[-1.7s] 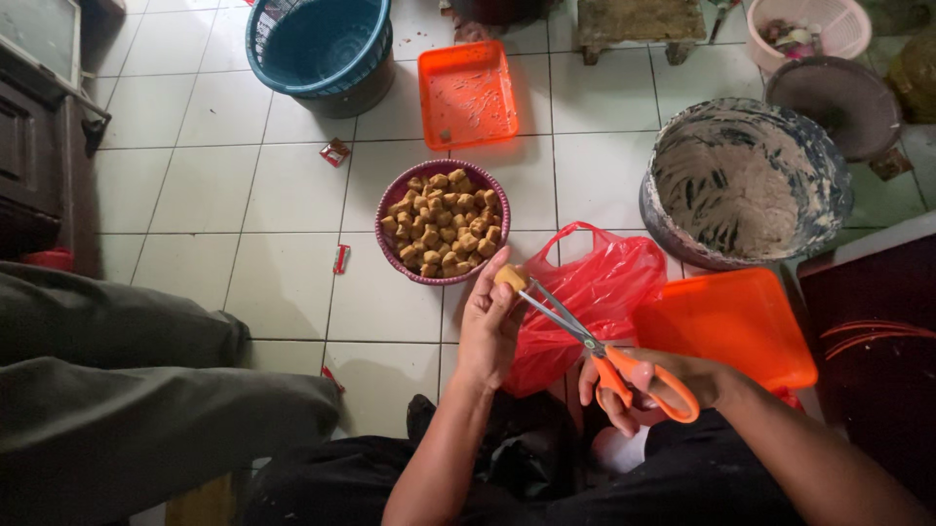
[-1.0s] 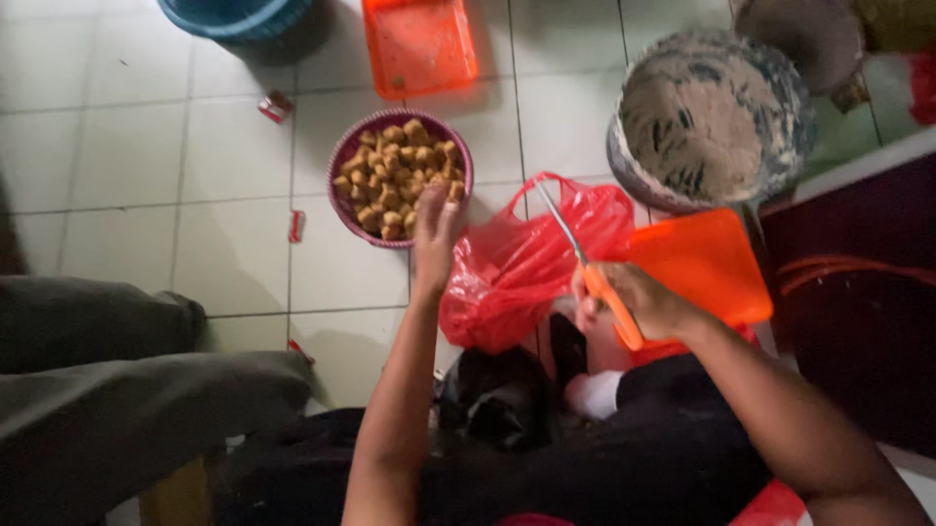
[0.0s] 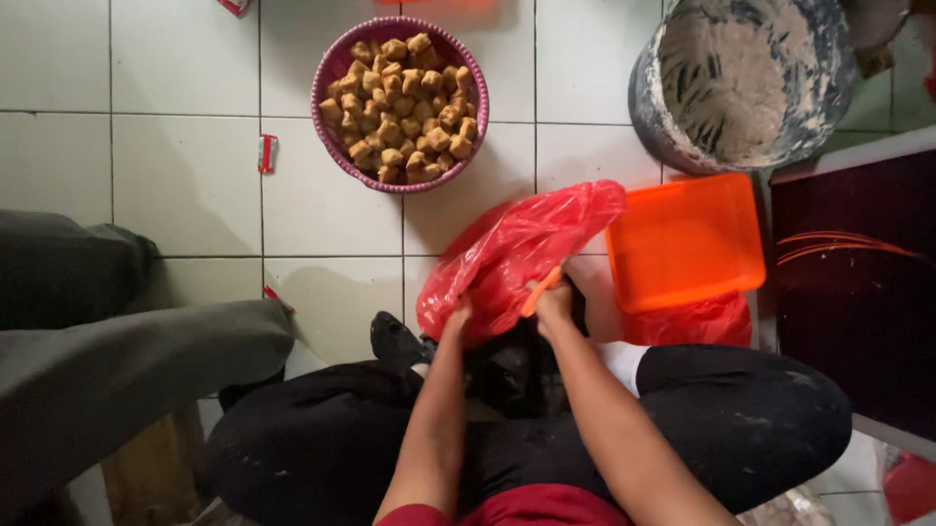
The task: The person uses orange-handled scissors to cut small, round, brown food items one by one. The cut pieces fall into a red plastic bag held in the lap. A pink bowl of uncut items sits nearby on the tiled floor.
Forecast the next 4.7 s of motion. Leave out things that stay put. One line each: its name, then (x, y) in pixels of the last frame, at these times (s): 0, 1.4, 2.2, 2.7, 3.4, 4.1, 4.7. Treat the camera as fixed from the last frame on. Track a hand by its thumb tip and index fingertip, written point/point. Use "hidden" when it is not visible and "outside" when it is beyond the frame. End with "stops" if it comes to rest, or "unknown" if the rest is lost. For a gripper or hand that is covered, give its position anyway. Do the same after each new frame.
orange-handled scissors: (544, 288) (523, 357) (694, 228) (636, 228) (650, 227) (586, 240) (659, 215)
red plastic bag: (512, 256) (456, 325) (533, 271) (515, 264) (525, 283) (491, 277) (527, 261)
left hand: (484, 290)/(485, 294) (449, 365)/(476, 367) (488, 262)/(494, 261) (483, 260)/(474, 254) (503, 322)/(486, 303) (469, 294)/(447, 277) (487, 269)/(485, 260)
right hand: (519, 271)/(534, 261) (493, 420)/(486, 391) (626, 235)/(657, 230) (618, 234)/(628, 234) (629, 234)/(641, 220) (573, 250)/(580, 244) (620, 213)/(633, 211)

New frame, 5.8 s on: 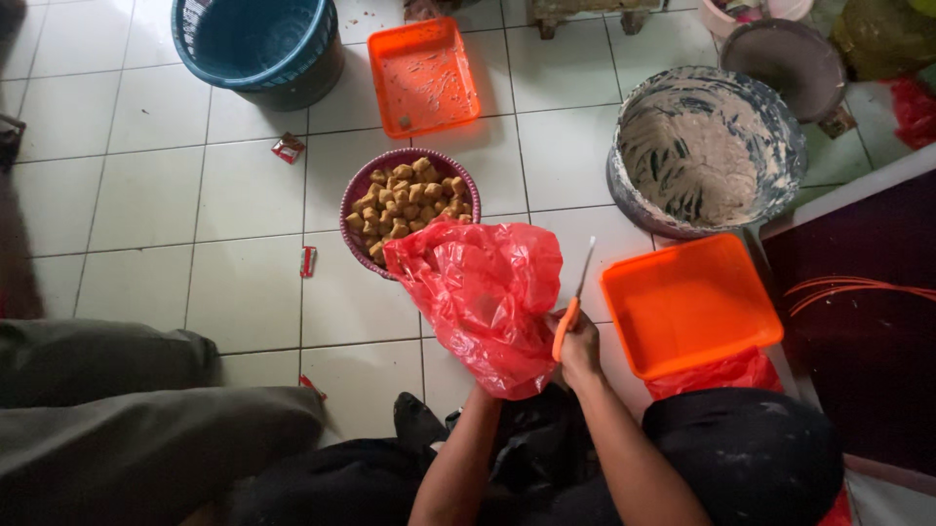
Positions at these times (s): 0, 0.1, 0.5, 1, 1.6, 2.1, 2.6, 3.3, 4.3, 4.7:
orange-handled scissors: (575, 304) (585, 303) (576, 289) (630, 321) (701, 189) hidden hidden (562, 307) (575, 352) (570, 372)
red plastic bag: (483, 300) (484, 299) (474, 297) (529, 291) (601, 260) (819, 254) (794, 391) stops
handful of brown food pieces: hidden hidden hidden (490, 363) (393, 370) (405, 373) (455, 302) (528, 322) (473, 290) (479, 302)
left hand: (526, 318)/(527, 301) (523, 319)/(524, 303) (526, 317)/(527, 302) (515, 353)/(514, 338) (414, 362)/(397, 356) (414, 367)/(395, 363) (457, 291)/(466, 290) (507, 324)/(526, 315) (458, 282)/(475, 278) (472, 302)/(488, 292)
right hand: (548, 310)/(554, 308) (552, 305)/(563, 305) (540, 301)/(550, 297) (618, 298)/(613, 300) (655, 216)/(676, 210) (811, 296)/(826, 285) outside/(935, 399) (545, 341)/(567, 326) (603, 396)/(539, 380) (622, 404)/(543, 407)

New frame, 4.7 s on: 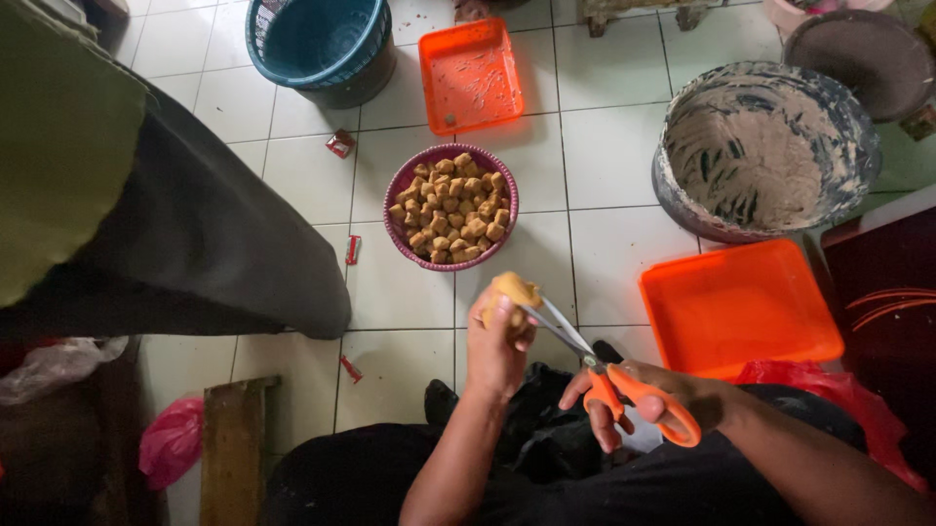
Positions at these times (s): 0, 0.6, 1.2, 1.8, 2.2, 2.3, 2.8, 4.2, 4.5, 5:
orange-handled scissors: (600, 368) (618, 308) (633, 294) (630, 297) (610, 333) (604, 348) (597, 355) (598, 358) (602, 339) (600, 338)
handful of brown food pieces: (512, 294) (515, 262) (575, 330) (579, 325) (526, 275) (509, 274) (520, 294) (500, 283) (547, 306) (517, 281)
left hand: (505, 294)/(522, 285) (496, 245)/(515, 239) (589, 325)/(600, 303) (583, 320)/(595, 316) (513, 270)/(526, 258) (493, 264)/(509, 255) (523, 293)/(530, 286) (502, 279)/(510, 274) (558, 302)/(561, 305) (500, 272)/(516, 259)
right hand: (652, 401)/(572, 403) (602, 336)/(603, 344) (603, 332)/(609, 340) (601, 328)/(609, 326) (626, 366)/(583, 362) (633, 386)/(579, 383) (612, 395)/(592, 394) (632, 387)/(585, 405) (605, 376)/(597, 381) (605, 368)/(591, 382)

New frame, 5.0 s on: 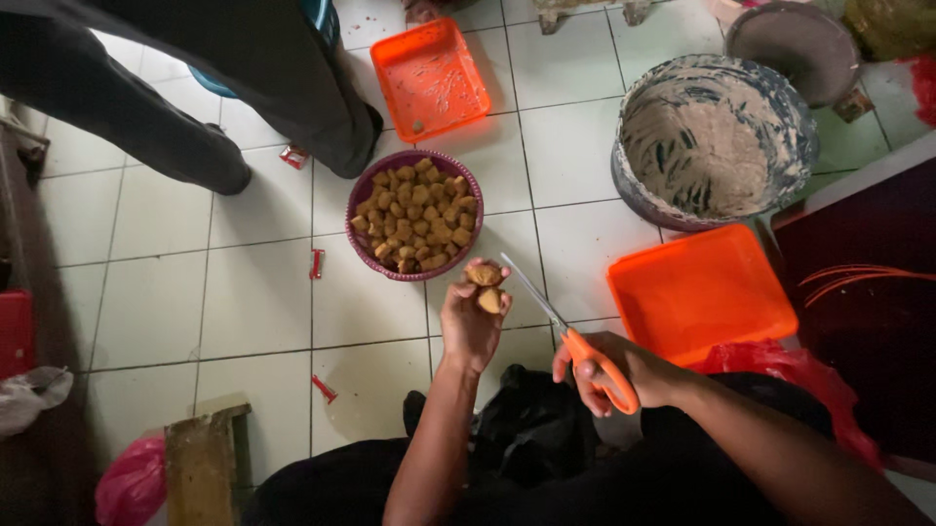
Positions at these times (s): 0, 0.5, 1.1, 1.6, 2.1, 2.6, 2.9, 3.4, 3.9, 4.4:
orange-handled scissors: (570, 336) (571, 360) (571, 335) (607, 303) (571, 360) (573, 360) (572, 362) (572, 350) (567, 336) (552, 357)
handful of brown food pieces: (486, 285) (478, 283) (497, 278) (575, 325) (484, 275) (481, 278) (485, 289) (517, 305) hidden hidden
left hand: (468, 277)/(483, 262) (459, 284)/(476, 270) (486, 277)/(496, 272) (556, 309)/(555, 277) (465, 279)/(479, 259) (464, 286)/(476, 263) (470, 294)/(480, 277) (512, 313)/(525, 307) (415, 243)/(400, 237) (508, 438)/(503, 393)
right hand: (578, 366)/(566, 380) (614, 383)/(562, 405) (574, 372)/(575, 373) (581, 331)/(583, 328) (607, 386)/(559, 401) (618, 384)/(564, 401) (619, 392)/(567, 404) (575, 383)/(575, 386) (575, 356)/(567, 359) (544, 379)/(550, 354)

